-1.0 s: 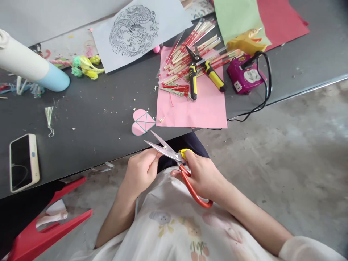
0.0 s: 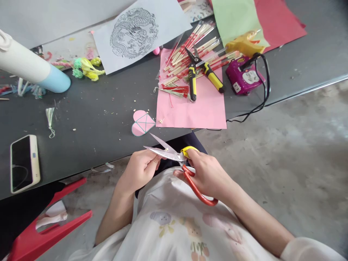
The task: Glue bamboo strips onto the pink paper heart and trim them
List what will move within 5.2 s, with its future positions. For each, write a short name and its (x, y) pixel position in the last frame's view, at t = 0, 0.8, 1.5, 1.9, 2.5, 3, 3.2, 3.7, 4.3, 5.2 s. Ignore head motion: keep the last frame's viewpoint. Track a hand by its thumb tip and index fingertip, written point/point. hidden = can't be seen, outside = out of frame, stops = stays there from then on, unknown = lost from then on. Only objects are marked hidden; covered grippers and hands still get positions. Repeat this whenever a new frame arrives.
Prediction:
scissors with red and yellow handles: (182, 159) (181, 157) (180, 158) (181, 159) (181, 160) (177, 160) (174, 158) (168, 163) stops
thin bamboo stick: hidden (143, 162) hidden hidden hidden hidden hidden (131, 174) (128, 177) (127, 178)
left hand: (160, 154)/(156, 169) (159, 151)/(164, 149) (158, 154)/(165, 157) (159, 153)/(166, 156) (161, 153)/(158, 169) (157, 154)/(155, 170) (153, 156)/(157, 157) (149, 160)/(150, 156) (143, 163)/(148, 160) (142, 164)/(148, 166)
right hand: (173, 170)/(186, 164) (171, 166)/(185, 164) (172, 167)/(186, 166) (174, 167)/(187, 168) (173, 172)/(185, 164) (172, 168)/(184, 165) (170, 167)/(182, 166) (162, 170)/(176, 172) (158, 175)/(171, 174) (160, 174)/(173, 174)

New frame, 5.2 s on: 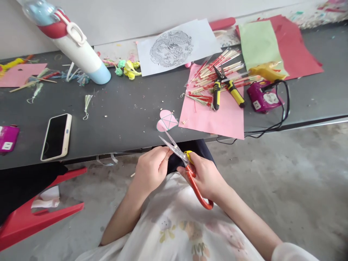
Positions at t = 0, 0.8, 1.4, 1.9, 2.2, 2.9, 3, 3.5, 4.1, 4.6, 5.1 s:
scissors with red and yellow handles: (186, 160) (190, 158) (190, 161) (192, 165) stops
left hand: (168, 153)/(171, 157) (174, 150)/(174, 148) (173, 154)/(170, 159) (170, 157)/(172, 157) (171, 156)/(172, 156) (168, 156)/(172, 155) (168, 156)/(172, 155) (168, 156)/(172, 161) (171, 155)/(172, 160) (169, 155)/(175, 155) (172, 156)/(170, 168)
right hand: (179, 167)/(191, 169) (182, 162)/(189, 171) (182, 168)/(186, 172) (181, 173)/(196, 173) (182, 172)/(198, 173) (177, 174)/(191, 170) (177, 174)/(191, 170) (178, 177)/(193, 171) (180, 169)/(194, 171) (179, 172)/(192, 170) (178, 176)/(192, 170)

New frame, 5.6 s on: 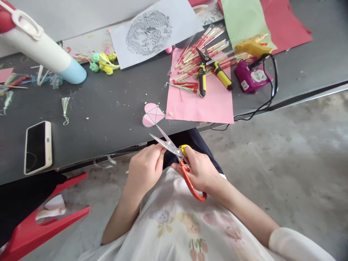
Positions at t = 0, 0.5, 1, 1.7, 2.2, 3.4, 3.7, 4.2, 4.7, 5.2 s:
scissors with red and yellow handles: (180, 155) (181, 153) (182, 156) (182, 154) (183, 155) (181, 154) (181, 154) (183, 148) (182, 150) (181, 151)
thin bamboo stick: (146, 160) (146, 159) (148, 158) (149, 158) (150, 160) (148, 158) (147, 158) (145, 151) (142, 157) (143, 159)
left hand: (163, 151)/(166, 152) (160, 148)/(168, 148) (164, 150)/(162, 162) (164, 148)/(166, 144) (163, 149)/(169, 146) (162, 148)/(167, 152) (163, 147)/(166, 153) (164, 140)/(166, 135) (157, 146)/(165, 152) (159, 146)/(163, 151)
right hand: (171, 164)/(185, 163) (170, 166)/(183, 158) (171, 169)/(186, 163) (173, 161)/(187, 161) (174, 164)/(186, 162) (173, 164)/(189, 162) (173, 163)/(189, 161) (174, 155)/(189, 156) (173, 163)/(187, 157) (175, 158)/(190, 157)

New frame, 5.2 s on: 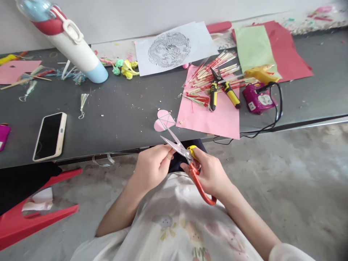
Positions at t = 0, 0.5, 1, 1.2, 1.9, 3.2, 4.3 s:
left hand: (171, 150)/(174, 155) (171, 147)/(175, 145) (175, 144)/(173, 144) (177, 144)/(174, 143) (175, 146)/(177, 151) (172, 145)/(174, 145) (175, 149)/(176, 148)
right hand: (182, 164)/(197, 165) (178, 164)/(188, 166) (181, 164)/(191, 169) (182, 163)/(193, 169) (179, 165)/(192, 163) (178, 164)/(190, 161) (181, 163)/(194, 166)

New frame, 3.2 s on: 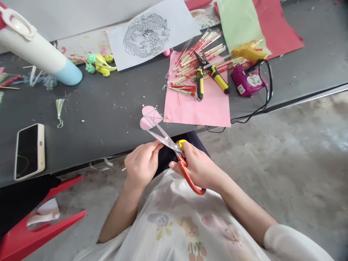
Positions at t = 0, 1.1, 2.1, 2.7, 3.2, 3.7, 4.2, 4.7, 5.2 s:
left hand: (159, 145)/(160, 144) (163, 147)/(164, 146) (162, 150)/(165, 158) (163, 149)/(166, 152) (166, 148)/(170, 151) (164, 150)/(167, 155) (162, 151)/(165, 159) (160, 152)/(163, 160) (163, 149)/(165, 144)
right hand: (168, 163)/(181, 158) (172, 160)/(186, 162) (171, 166)/(182, 160) (171, 163)/(180, 158) (174, 164)/(184, 160) (174, 165)/(184, 162) (174, 165)/(184, 159) (174, 165)/(185, 161) (176, 162)/(188, 163)

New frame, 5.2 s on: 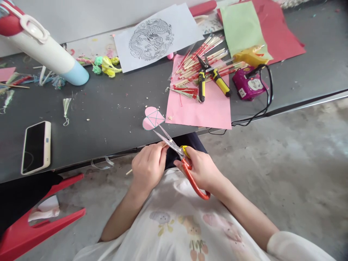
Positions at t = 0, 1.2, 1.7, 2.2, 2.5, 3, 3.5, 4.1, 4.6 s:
scissors with red and yellow handles: (182, 154) (182, 155) (182, 155) (184, 152) (186, 151) (178, 132) (170, 107) (183, 99) (201, 97)
thin bamboo stick: (147, 159) hidden hidden (148, 155) (149, 156) (139, 137) (128, 117) (114, 107) (114, 111)
left hand: (164, 149)/(166, 144) (166, 149)/(166, 161) (168, 147)/(169, 152) (168, 144)/(168, 139) (171, 141)/(168, 144) (159, 122)/(160, 125) (145, 99)/(147, 110) (128, 99)/(136, 99) (137, 91)/(141, 91)
right hand: (176, 162)/(189, 163) (174, 167)/(185, 162) (174, 163)/(187, 163) (174, 158)/(187, 161) (175, 157)/(187, 161) (168, 137)/(182, 146) (162, 101)/(170, 124) (172, 100)/(185, 116) (188, 102)/(203, 112)

